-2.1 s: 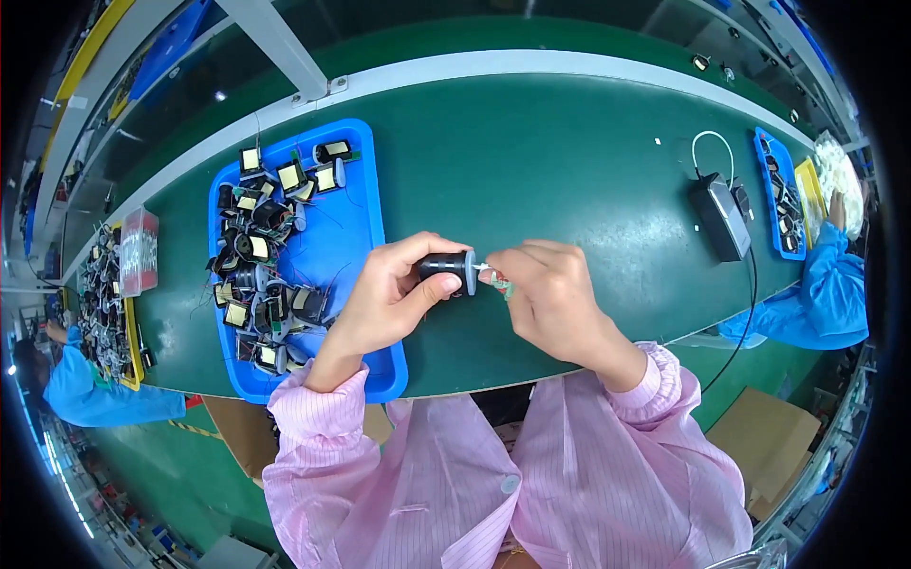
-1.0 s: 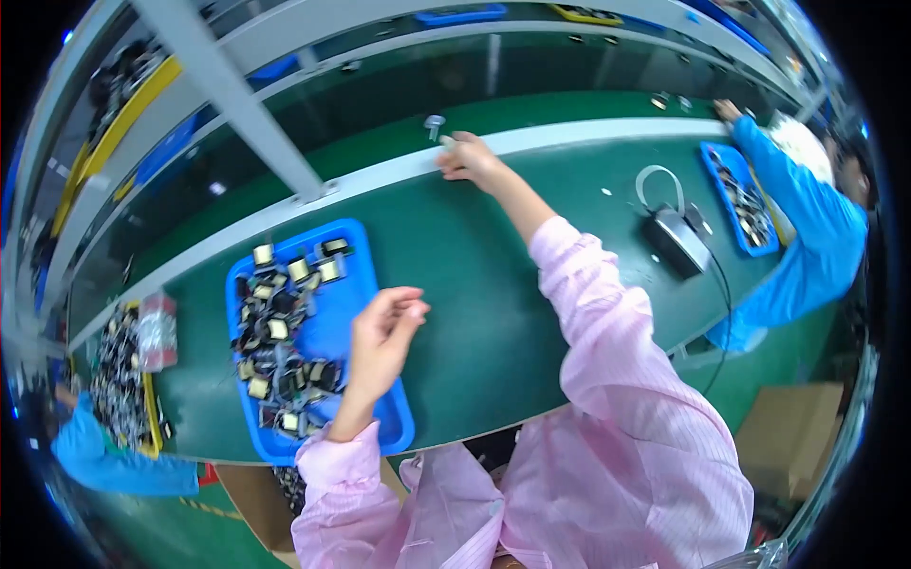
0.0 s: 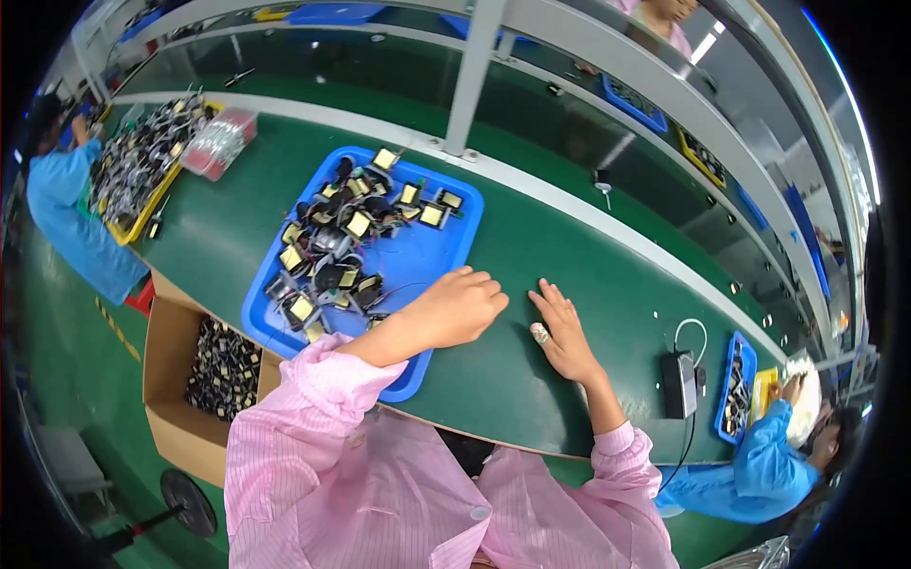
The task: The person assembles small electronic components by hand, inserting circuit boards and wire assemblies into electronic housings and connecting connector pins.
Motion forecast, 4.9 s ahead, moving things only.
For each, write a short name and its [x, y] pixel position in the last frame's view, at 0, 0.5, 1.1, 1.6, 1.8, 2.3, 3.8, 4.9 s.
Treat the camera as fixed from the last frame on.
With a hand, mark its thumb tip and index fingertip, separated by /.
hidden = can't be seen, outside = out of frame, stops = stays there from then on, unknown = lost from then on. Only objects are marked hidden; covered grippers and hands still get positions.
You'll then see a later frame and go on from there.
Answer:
clear plastic box of red and white wires: [219, 144] [219, 144] [218, 144] [395, 209] [548, 390] [554, 414] [554, 407] [534, 385]
clear plastic lid: [218, 139] [218, 139] [219, 139] [393, 206] [546, 388] [553, 412] [557, 404] [705, 59]
left hand: [491, 312]/[490, 307] [238, 160]/[235, 163] [200, 158]/[209, 162] [330, 238]/[331, 242] [490, 379]/[484, 382] [516, 434]/[517, 377] [531, 422]/[523, 364] [515, 421]/[509, 365]
right hand: [537, 326]/[539, 291] [541, 366]/[543, 329] [553, 357]/[549, 331] [591, 345]/[586, 332] [625, 345]/[622, 326] [506, 345]/[525, 352] [520, 380]/[542, 381] [742, 112]/[747, 91]

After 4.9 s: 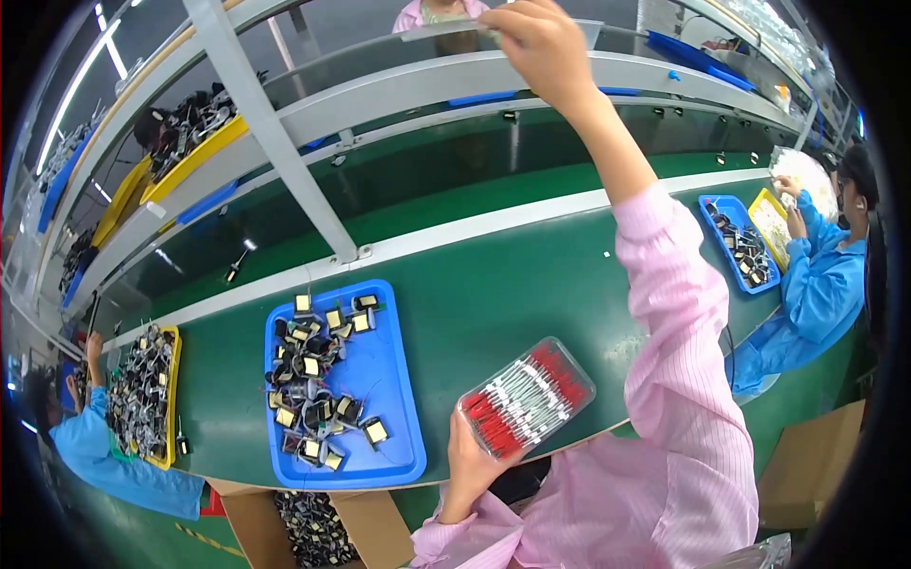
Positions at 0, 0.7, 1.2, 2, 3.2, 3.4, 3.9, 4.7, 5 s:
clear plastic box of red and white wires: [525, 398] [526, 396] [492, 345] [499, 331] stops
black housing with grey cap: [362, 321] [362, 321] [362, 321] [362, 321] [448, 361] [449, 360] [450, 368] [462, 376] [465, 370]
white cable with red wire ends: hidden hidden hidden hidden [483, 374] [488, 364] [506, 359] [531, 339] [519, 347]
left hand: [532, 436]/[490, 399] [532, 437]/[482, 392] [481, 398]/[443, 373] [414, 391]/[410, 374] [468, 390]/[464, 371] [465, 379]/[461, 368] [465, 384]/[462, 376] [482, 402]/[473, 389] [474, 392]/[464, 356]
right hand: [502, 40]/[492, 18] [564, 351]/[558, 328] [546, 340]/[543, 318] [512, 335]/[493, 329] [482, 375]/[480, 371] [485, 371]/[477, 360] [504, 365]/[495, 351] [505, 361]/[505, 356] [504, 367]/[498, 363]

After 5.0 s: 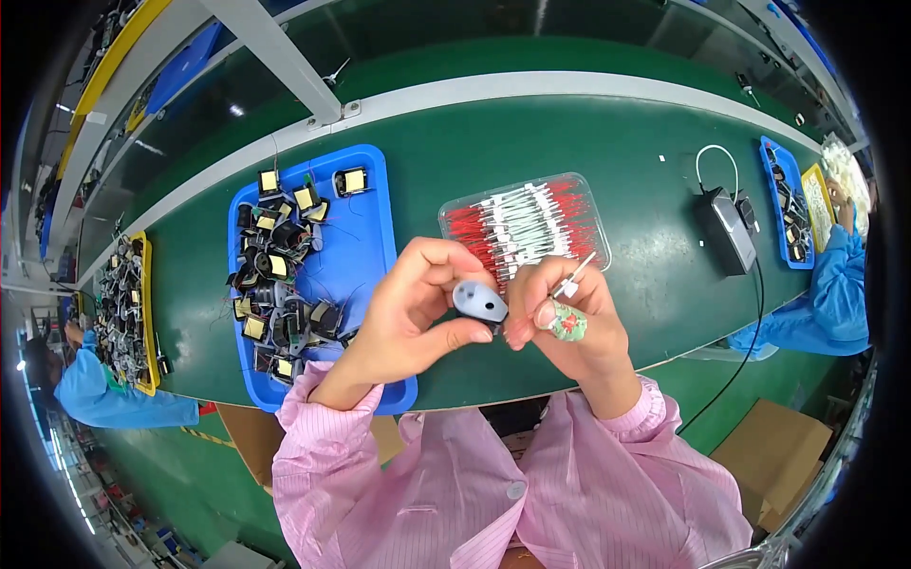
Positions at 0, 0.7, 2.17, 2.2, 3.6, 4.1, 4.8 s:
black housing with grey cap: [478, 303] [486, 314] [499, 311] [499, 312] [497, 313] [492, 316] [475, 299]
white cable with red wire ends: [565, 286] [599, 298] [581, 334] [581, 335] [574, 343] [551, 332] [529, 304]
left hand: [488, 337]/[478, 281] [496, 349]/[499, 283] [488, 336]/[487, 281] [487, 336]/[487, 282] [492, 342]/[486, 283] [495, 351]/[514, 276] [491, 335]/[492, 280]
right hand: [539, 314]/[529, 304] [553, 311]/[558, 296] [536, 328]/[550, 308] [537, 328]/[549, 308] [538, 328]/[550, 310] [523, 329]/[530, 300] [549, 313]/[543, 294]

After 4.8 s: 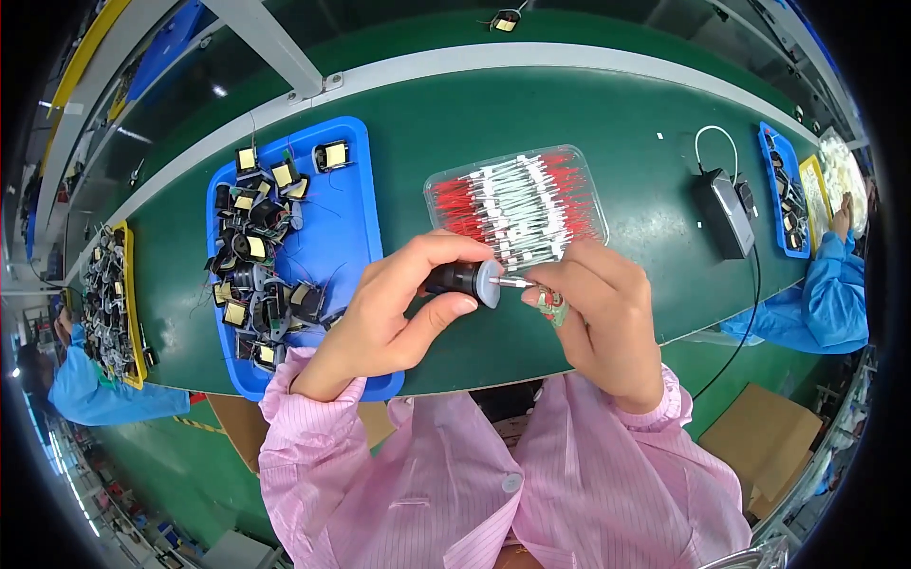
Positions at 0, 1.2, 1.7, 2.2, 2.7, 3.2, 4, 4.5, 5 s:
black housing with grey cap: [465, 280] [480, 277] [475, 282] [465, 274] [488, 59] [595, 16] stops
white cable with red wire ends: [524, 284] [522, 283] [509, 286] [505, 279] [543, 57] [556, 50] [608, 28] stops
black housing with grey cap: [332, 155] [332, 155] [332, 155] [332, 155] [332, 155] [332, 155] [332, 179] [402, 286] [388, 283]
white cable with red wire ends: hidden hidden hidden hidden hidden hidden [483, 238] [505, 266] [522, 263]
left hand: [482, 318]/[484, 258] [476, 302]/[489, 261] [477, 308]/[491, 268] [481, 295]/[486, 259] [315, 168]/[312, 147] [317, 192]/[325, 179] [307, 188]/[335, 146] [465, 290]/[477, 258] [442, 269]/[446, 262]
right hand: [545, 294]/[539, 274] [548, 300]/[542, 282] [547, 302]/[538, 290] [538, 294]/[521, 279] [548, 62]/[551, 68] [531, 71]/[514, 67] [492, 243]/[486, 234] [509, 267]/[505, 249] [517, 281]/[511, 251]

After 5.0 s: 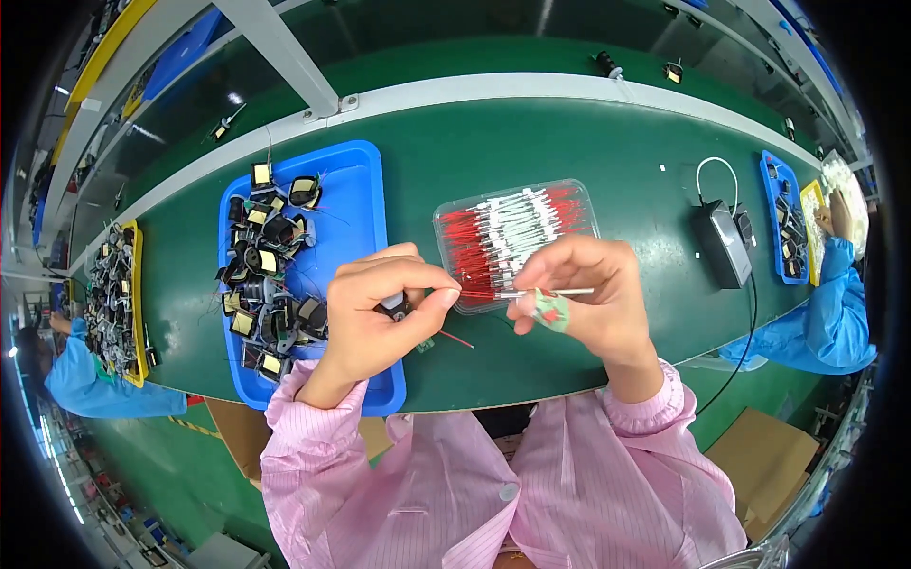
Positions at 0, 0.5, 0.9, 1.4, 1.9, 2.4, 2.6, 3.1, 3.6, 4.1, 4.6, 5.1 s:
black housing with grey cap: [397, 306] [411, 320] [435, 304] [454, 300] [492, 385] [500, 422] [495, 426] [488, 427] [486, 424] [487, 421] [449, 375] [452, 376]
white cable with red wire ends: [524, 293] [541, 292] [564, 257] [579, 273] [613, 380] [601, 437] [592, 443] [583, 449] [581, 446] [582, 437] [594, 397] [580, 400]
left hand: [448, 295]/[453, 289] [469, 312]/[470, 305] [458, 317]/[462, 267] [460, 319]/[457, 264] [513, 392]/[490, 361] [519, 410]/[503, 405] [516, 415]/[497, 408] [517, 416]/[491, 408] [513, 414]/[491, 403] [515, 412]/[489, 400] [489, 437]/[494, 395] [494, 410]/[493, 399]
right hand: [518, 310]/[514, 282] [494, 317]/[494, 301] [531, 278]/[523, 267] [542, 292]/[538, 284] [551, 404]/[561, 383] [540, 444]/[558, 423] [534, 444]/[553, 424] [527, 443]/[542, 430] [525, 440]/[540, 425] [522, 432]/[537, 417] [541, 425]/[547, 408] [538, 417]/[534, 401]

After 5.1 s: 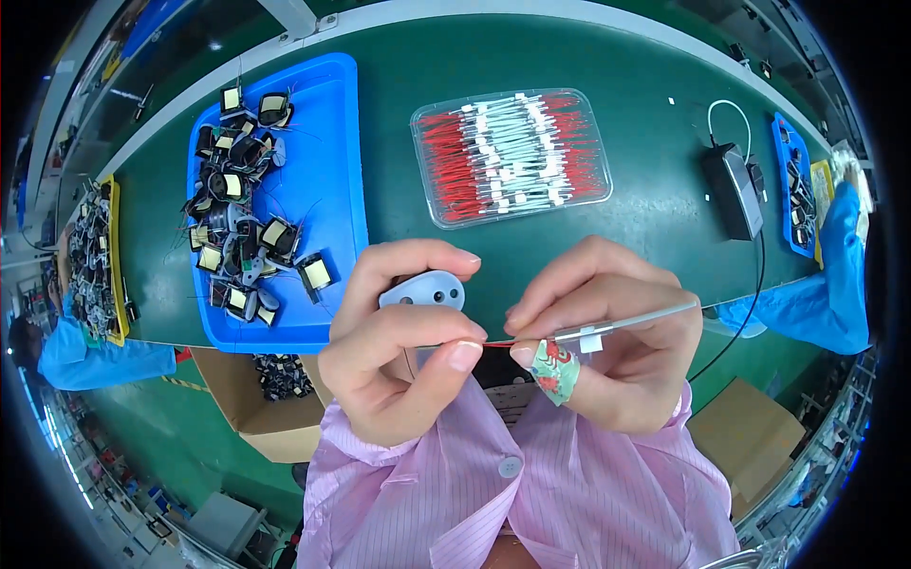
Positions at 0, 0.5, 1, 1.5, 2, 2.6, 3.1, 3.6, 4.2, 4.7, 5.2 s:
black housing with grey cap: [423, 296] [434, 299] [426, 298] [465, 342] [470, 340] [464, 333] [461, 330] [456, 325] [462, 318] [461, 311] [461, 305]
white cable with red wire ends: [588, 333] [583, 335] [585, 324] [613, 336] [608, 345] [585, 355] [573, 355] [561, 358] [552, 310] [529, 308] [516, 305]
left hand: [476, 343]/[475, 328] [487, 346]/[483, 329] [480, 343]/[473, 319] [513, 353]/[454, 301] [514, 362]/[472, 296] [510, 351]/[467, 288] [504, 344]/[470, 289] [503, 335]/[466, 285] [505, 326]/[472, 286] [499, 329]/[486, 277] [488, 330]/[473, 268]
right hand: [534, 354]/[528, 331] [529, 359]/[528, 332] [535, 351]/[527, 325] [535, 355]/[552, 341] [525, 353]/[546, 332] [511, 343]/[528, 322] [511, 337]/[522, 312] [507, 340]/[514, 313] [535, 341]/[535, 305] [558, 311]/[544, 280] [551, 319]/[548, 291]

